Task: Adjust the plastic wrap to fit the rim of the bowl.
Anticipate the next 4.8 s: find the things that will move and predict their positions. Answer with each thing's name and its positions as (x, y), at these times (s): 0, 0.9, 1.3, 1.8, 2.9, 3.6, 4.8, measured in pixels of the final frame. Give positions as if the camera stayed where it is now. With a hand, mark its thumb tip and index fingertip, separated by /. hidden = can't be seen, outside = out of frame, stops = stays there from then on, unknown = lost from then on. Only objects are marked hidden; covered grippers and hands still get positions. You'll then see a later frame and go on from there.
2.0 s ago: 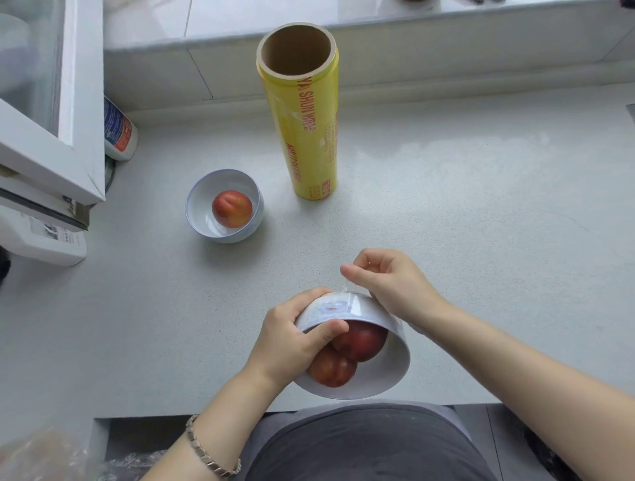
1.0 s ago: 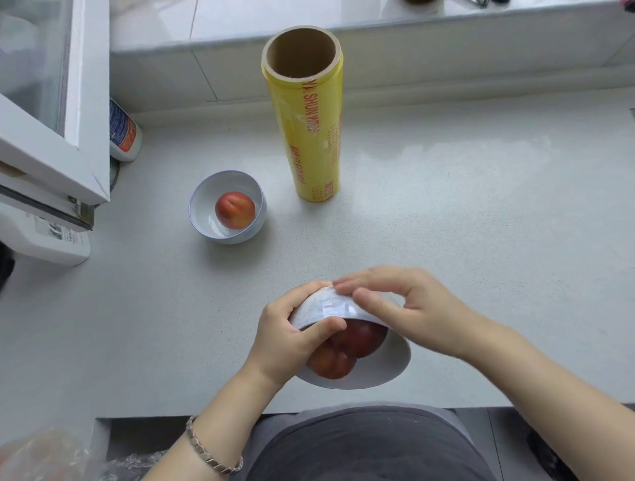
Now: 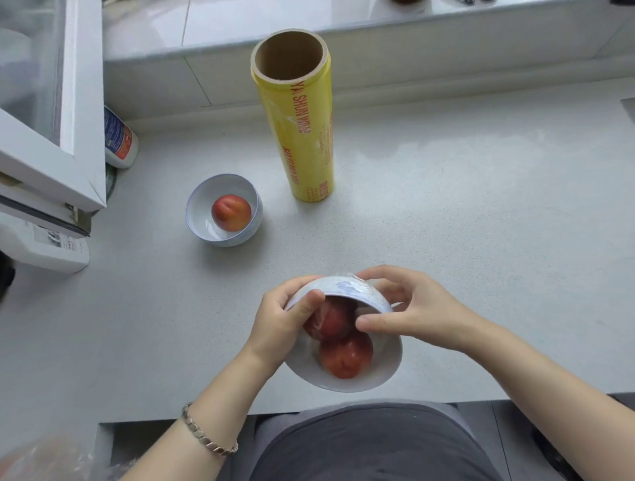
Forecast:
white bowl with two red fruits: (343, 333) (353, 361) (341, 326) (342, 330) (337, 325) (333, 325) (416, 200)
left hand: (327, 291)/(331, 284) (328, 351)/(342, 300) (327, 320)/(328, 282) (329, 324)/(324, 283) (329, 311)/(321, 277) (324, 302)/(317, 279) (314, 237)/(316, 246)
right hand: (349, 329)/(345, 285) (390, 257)/(402, 273) (388, 264)/(372, 274) (356, 282)/(362, 281) (332, 267)/(349, 274) (327, 301)/(312, 277) (450, 196)/(433, 208)

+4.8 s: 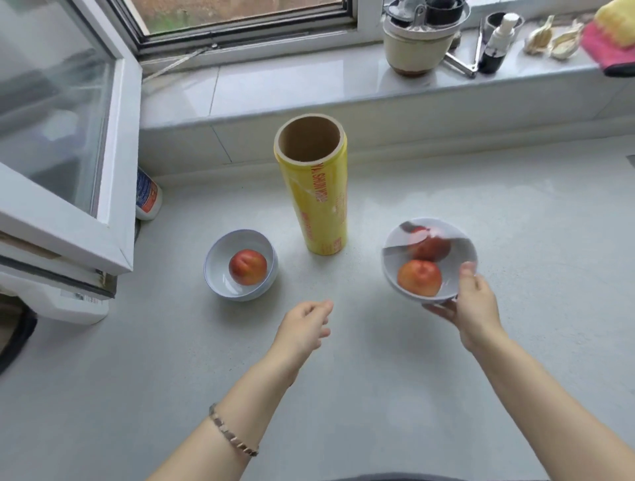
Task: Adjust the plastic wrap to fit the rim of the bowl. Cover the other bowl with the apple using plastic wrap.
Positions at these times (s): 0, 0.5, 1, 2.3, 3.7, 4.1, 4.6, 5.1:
white bowl with one red fruit: (241, 265) (241, 265) (239, 268) (373, 380) stops
yellow roll of plastic wrap: (316, 189) (316, 189) (316, 189) (349, 196) (328, 391) (329, 391) (321, 393) (322, 398)
left hand: (330, 300)/(332, 310) (296, 316)/(291, 313) (237, 294)/(222, 280) (308, 289)/(274, 241) (351, 381)/(331, 322) (352, 372)/(323, 314) (340, 377)/(318, 320) (334, 383)/(320, 325)
right hand: (465, 260)/(448, 269) (456, 253)/(445, 265) (381, 298)/(376, 295) (341, 205)/(363, 164) (374, 318)/(379, 313) (370, 308)/(371, 302) (375, 308)/(372, 321) (368, 316)/(366, 322)

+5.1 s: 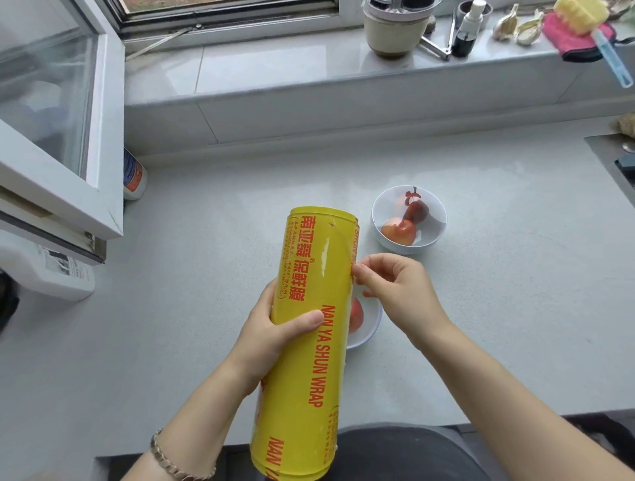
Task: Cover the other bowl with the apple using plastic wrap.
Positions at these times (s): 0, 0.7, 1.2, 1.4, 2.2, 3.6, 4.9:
yellow roll of plastic wrap: (310, 339) (306, 331) (302, 323) (305, 324) (288, 295) (275, 279) (349, 298)
clear sheet of plastic wrap: hidden hidden (347, 255) (340, 259) (324, 262) (316, 291) (390, 287)
left hand: (320, 317)/(306, 279) (333, 301)/(305, 268) (333, 295)/(299, 261) (329, 290)/(303, 270) (311, 259)/(278, 249) (302, 251)/(244, 235) (366, 288)/(346, 257)
right hand: (351, 265)/(349, 271) (334, 278)/(340, 272) (332, 284)/(343, 285) (325, 303)/(342, 304) (307, 319)/(329, 312) (327, 337)/(349, 351) (401, 263)/(394, 275)

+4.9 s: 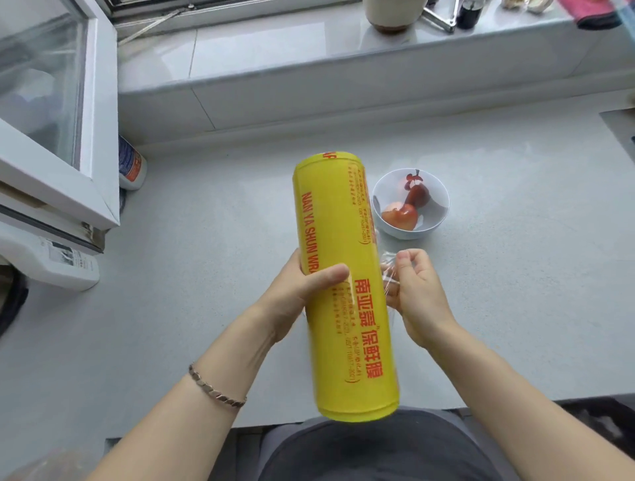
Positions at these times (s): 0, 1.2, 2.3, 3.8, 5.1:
yellow roll of plastic wrap: (344, 285) (305, 289) (305, 289) (276, 333) (275, 335)
clear sheet of plastic wrap: (388, 273) (366, 295) (356, 305) (361, 308) (351, 302)
left hand: (359, 274)/(343, 243) (342, 273)/(269, 228) (333, 274)/(299, 263) (301, 304)/(240, 272) (294, 246)/(297, 258)
right hand: (400, 248)/(392, 261) (410, 270)/(410, 282) (379, 285)/(367, 283) (412, 294)/(401, 279) (306, 246)/(308, 258)

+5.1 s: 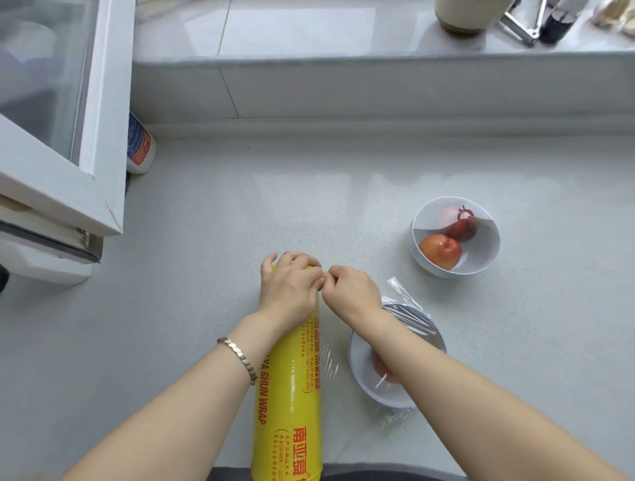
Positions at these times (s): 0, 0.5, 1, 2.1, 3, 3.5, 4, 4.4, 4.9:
yellow roll of plastic wrap: (289, 375) (285, 377) (281, 378) (282, 375) stops
clear sheet of plastic wrap: (379, 347) (374, 354) (374, 363) (373, 364) (369, 367) (369, 372) (372, 372) stops
left hand: (321, 275)/(320, 284) (312, 272)/(316, 275) (298, 292)/(296, 266) (308, 286)/(291, 268) (302, 286)/(283, 259) (297, 285)/(277, 259) (311, 326)/(253, 287) (301, 322)/(251, 289) (302, 321)/(250, 288)
right hand: (332, 273)/(335, 288) (327, 271)/(320, 283) (303, 311)/(313, 315) (328, 313)/(314, 325) (305, 328)/(312, 345) (313, 344)/(303, 347) (312, 357)/(314, 365) (320, 359)/(303, 343) (296, 372)/(304, 379)

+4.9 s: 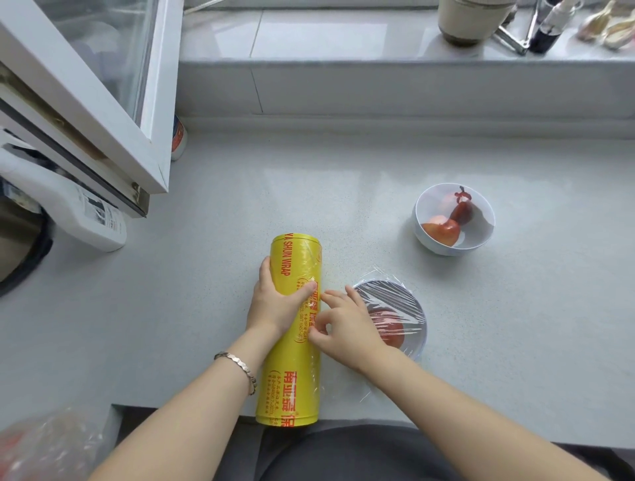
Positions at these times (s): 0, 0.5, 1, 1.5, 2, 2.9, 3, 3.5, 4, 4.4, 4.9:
yellow roll of plastic wrap: (292, 328) (290, 327) (277, 305) (277, 305) (276, 305) (274, 305) (275, 305) (274, 305) (269, 304) (293, 269) (326, 287)
left hand: (315, 282)/(268, 255) (312, 281)/(267, 255) (298, 268)/(245, 242) (297, 281)/(253, 268) (290, 280)/(251, 268) (289, 280)/(253, 269) (290, 279)/(253, 269) (289, 280)/(252, 269) (283, 280)/(254, 271) (292, 218)/(300, 242) (351, 258)/(317, 235)
right hand: (308, 323)/(315, 333) (325, 333)/(331, 341) (309, 307)/(303, 303) (301, 322)/(304, 335) (320, 324)/(304, 337) (317, 347)/(319, 352) (326, 341)/(319, 336) (291, 362)/(303, 374) (304, 364)/(312, 336) (265, 327)/(314, 242) (334, 159)/(334, 184)

